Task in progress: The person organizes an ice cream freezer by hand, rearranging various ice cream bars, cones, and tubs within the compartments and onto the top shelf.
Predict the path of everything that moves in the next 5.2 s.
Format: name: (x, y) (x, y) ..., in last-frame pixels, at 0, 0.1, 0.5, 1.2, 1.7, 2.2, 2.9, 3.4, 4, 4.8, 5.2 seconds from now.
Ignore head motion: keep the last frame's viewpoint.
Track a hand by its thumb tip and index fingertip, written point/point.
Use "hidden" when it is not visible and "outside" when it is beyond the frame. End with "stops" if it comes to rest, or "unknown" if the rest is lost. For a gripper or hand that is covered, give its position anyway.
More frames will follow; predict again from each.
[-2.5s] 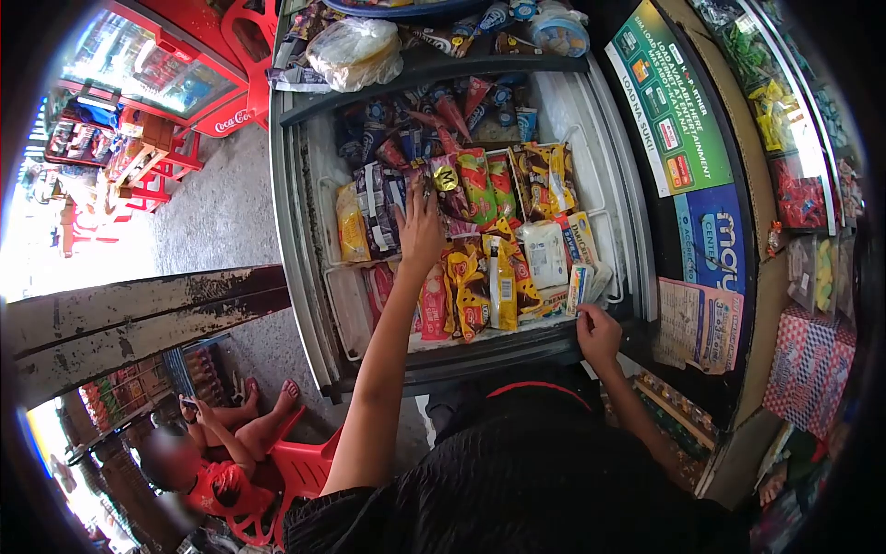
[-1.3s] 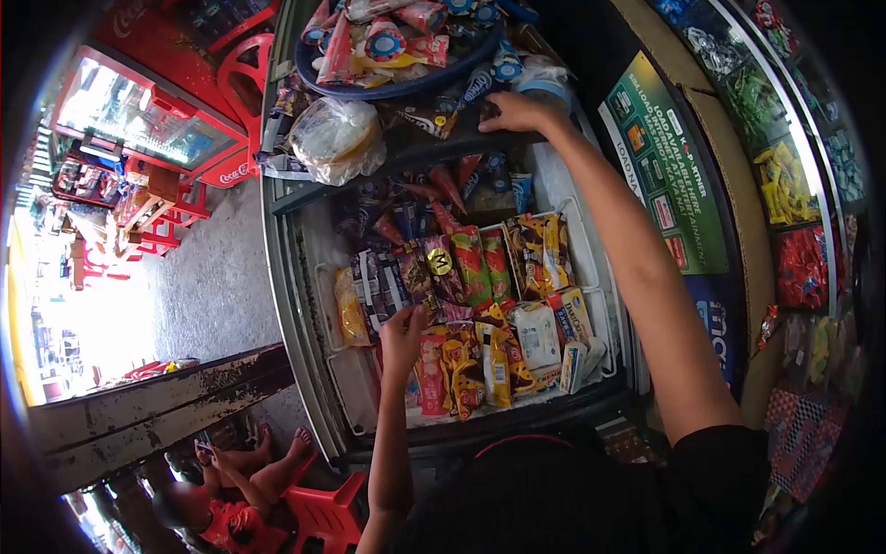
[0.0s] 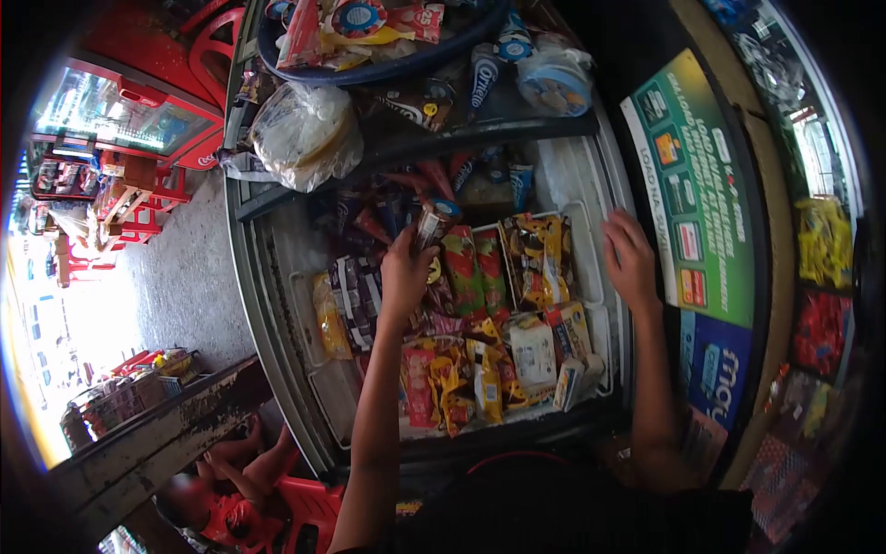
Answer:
brown ice cream cone with blue lid: (435, 222) (447, 196) hidden hidden hidden hidden hidden hidden hidden hidden hidden
brown and gold ice cream cone: (417, 107) (417, 107) (417, 107) (438, 101) (489, 193) hidden hidden hidden hidden hidden hidden
pink and yellow ice pop packet: hidden hidden hidden hidden hidden hidden hidden hidden (547, 215) (378, 394) (383, 382)
left hand: (434, 249)/(421, 226) (442, 223)/(430, 198) (489, 217)/(487, 201) (421, 118)/(433, 86) (483, 206)/(495, 173) (500, 118)/(496, 110) (486, 109)/(461, 88) (539, 25)/(543, 24) (528, 276)/(552, 257) (379, 397)/(367, 380) (400, 394)/(385, 375)
right hand: (609, 235)/(611, 220) (617, 235)/(613, 223) (623, 232)/(615, 229) (624, 233)/(620, 232) (624, 232)/(619, 231) (625, 231)/(619, 231) (626, 231)/(622, 232) (628, 234)/(624, 233) (564, 189)/(540, 175) (427, 397)/(417, 384) (461, 342)/(450, 340)

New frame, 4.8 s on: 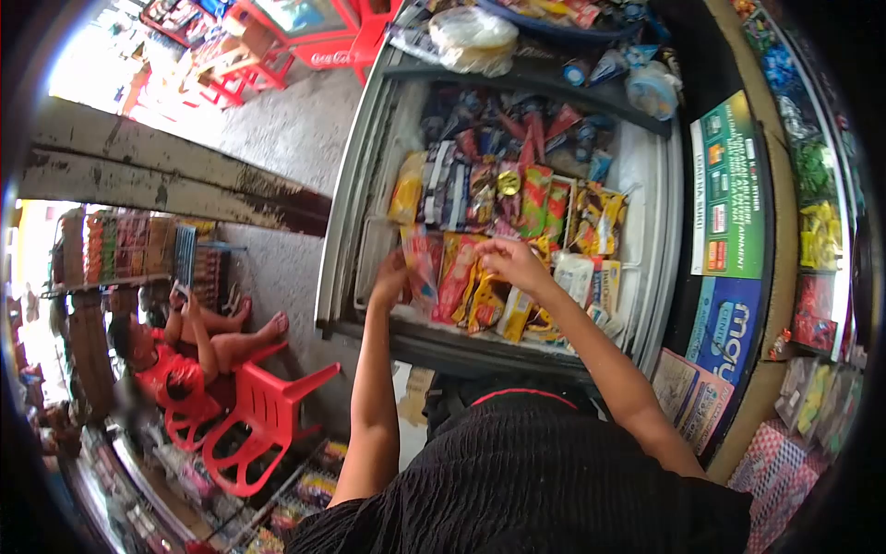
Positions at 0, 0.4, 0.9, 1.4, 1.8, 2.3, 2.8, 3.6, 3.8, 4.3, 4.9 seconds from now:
large yellow-rimmed ice cream tub in plastic bag: (472, 39) (472, 39) (467, 38) (497, 77) (495, 195) (515, 215) (537, 231) (571, 209) (617, 215) (623, 249) (619, 247)
left hand: (420, 268)/(416, 251) (436, 280)/(428, 261) (419, 270)/(406, 256) (423, 198)/(421, 190) (463, 194)/(470, 187) (501, 230)/(486, 199) (528, 253)/(510, 221) (567, 217)/(548, 188) (582, 179)/(574, 180) (587, 155)/(597, 159) (587, 159)/(606, 167)
right hand: (483, 256)/(476, 246) (537, 211)/(527, 210) (484, 31)/(500, 46) (533, 91)/(538, 90) (542, 226)/(542, 197) (542, 239)/(553, 211) (576, 240)/(578, 232) (618, 234)/(596, 227) (629, 241)/(633, 226) (646, 277)/(652, 262) (643, 273)/(644, 260)

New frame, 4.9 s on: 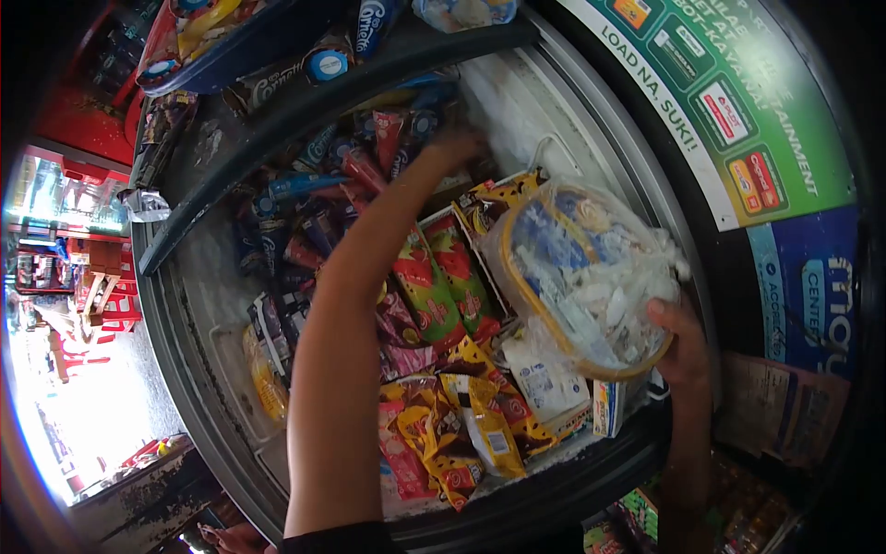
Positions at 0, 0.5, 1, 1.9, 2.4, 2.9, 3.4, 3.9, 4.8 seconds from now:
large yellow-rimmed ice cream tub in plastic bag: (587, 280) (582, 278) (580, 274) (571, 276) (564, 280) (500, 164) (450, 149) (465, 143) (448, 148)
left hand: (452, 156)/(482, 146) (454, 151)/(473, 144) (391, 139)/(403, 121) (466, 115)/(462, 102) (385, 171)/(390, 142) (427, 145)/(442, 129) (367, 166)/(361, 147) (410, 169)/(399, 151) outside
right hand: (657, 305)/(634, 262) (655, 305)/(628, 263) (647, 298)/(622, 263) (636, 306)/(611, 270) (634, 302)/(608, 267) (542, 172)/(547, 153) (452, 125)/(484, 120) (483, 140)/(491, 133) (367, 377)/(347, 365)

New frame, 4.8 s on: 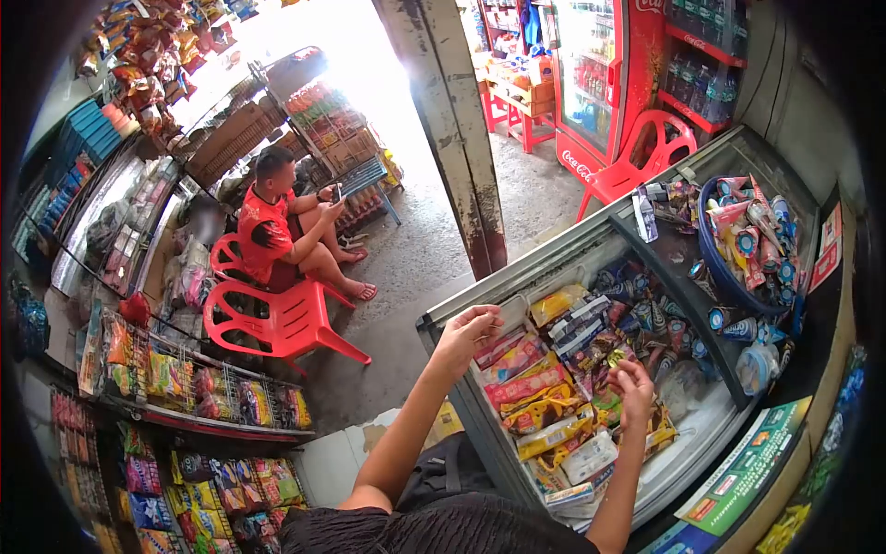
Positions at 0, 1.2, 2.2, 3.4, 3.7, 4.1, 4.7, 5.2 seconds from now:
left hand: (490, 314)/(497, 309) (506, 370)/(501, 383) (583, 383)/(597, 401) (599, 378)/(598, 386) (628, 368)/(620, 383) (657, 369)/(659, 368) (666, 364)/(675, 363) (661, 374)/(667, 371)
right hand: (622, 371)/(622, 362) (550, 416)/(555, 434) (569, 399)/(550, 406) (605, 414)/(598, 406) (652, 434)/(653, 428) (691, 462)/(695, 456) stops

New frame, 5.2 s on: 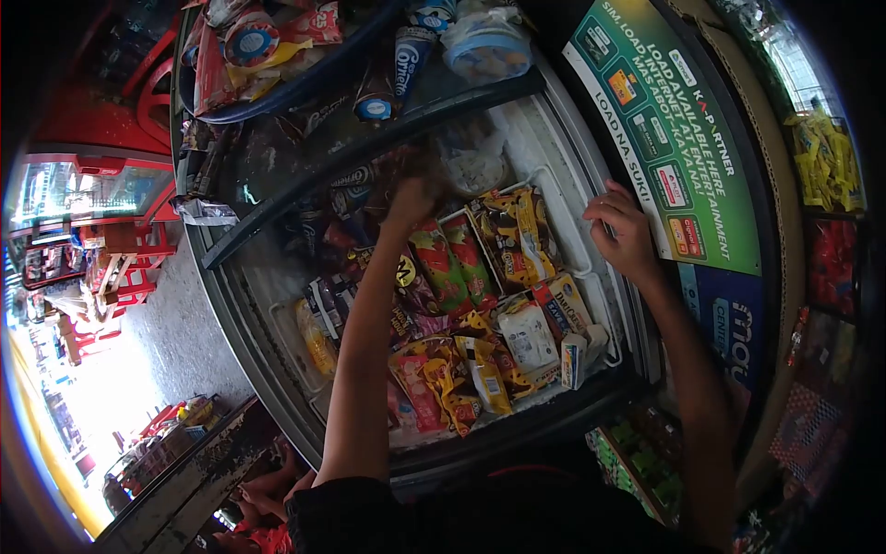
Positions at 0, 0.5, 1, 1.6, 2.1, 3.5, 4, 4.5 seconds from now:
small blue ice cream tub in plastic bag: (487, 44) (487, 44) (487, 44) (487, 44) (487, 44) (466, 206) (482, 154) (478, 150)
left hand: (435, 193)/(434, 179) (407, 217)/(410, 198) (419, 219)/(427, 207) (398, 162)/(393, 161) (423, 176)/(416, 163) (431, 204)/(427, 188) (460, 143)/(459, 118) (458, 145)/(451, 126)

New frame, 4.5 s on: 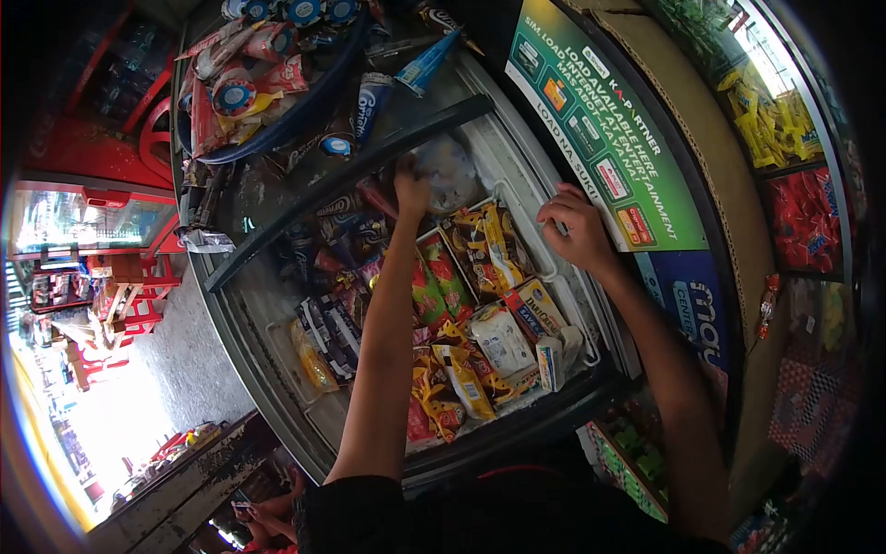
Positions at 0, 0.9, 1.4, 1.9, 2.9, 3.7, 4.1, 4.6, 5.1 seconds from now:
blue Cornetto cone: (370, 104) (370, 104) (370, 104) (370, 104) (359, 105) (354, 222) hidden hidden hidden
light blue ice cream cone: (425, 65) (425, 65) (425, 65) (425, 65) (410, 66) (391, 107) (413, 221) (334, 235) (334, 235)
dark ice cream cone with blue lid: hidden hidden hidden hidden hidden hidden hidden (395, 20) (397, 158)
left hand: (424, 169)/(417, 152) (456, 152)/(450, 132) (465, 164)/(455, 139) (455, 158)/(431, 130) (354, 144)/(339, 103) (361, 237)/(340, 210) (276, 232)/(274, 226) (291, 165)/(276, 153) (293, 194)/(263, 175)
right hand: (550, 218)/(549, 219) (549, 217)/(545, 218) (549, 219)/(548, 219) (550, 218)/(548, 218) (433, 59)/(410, 32) (421, 120)/(421, 104) (431, 237)/(435, 217) (399, 35)/(395, 17) (420, 184)/(410, 141)

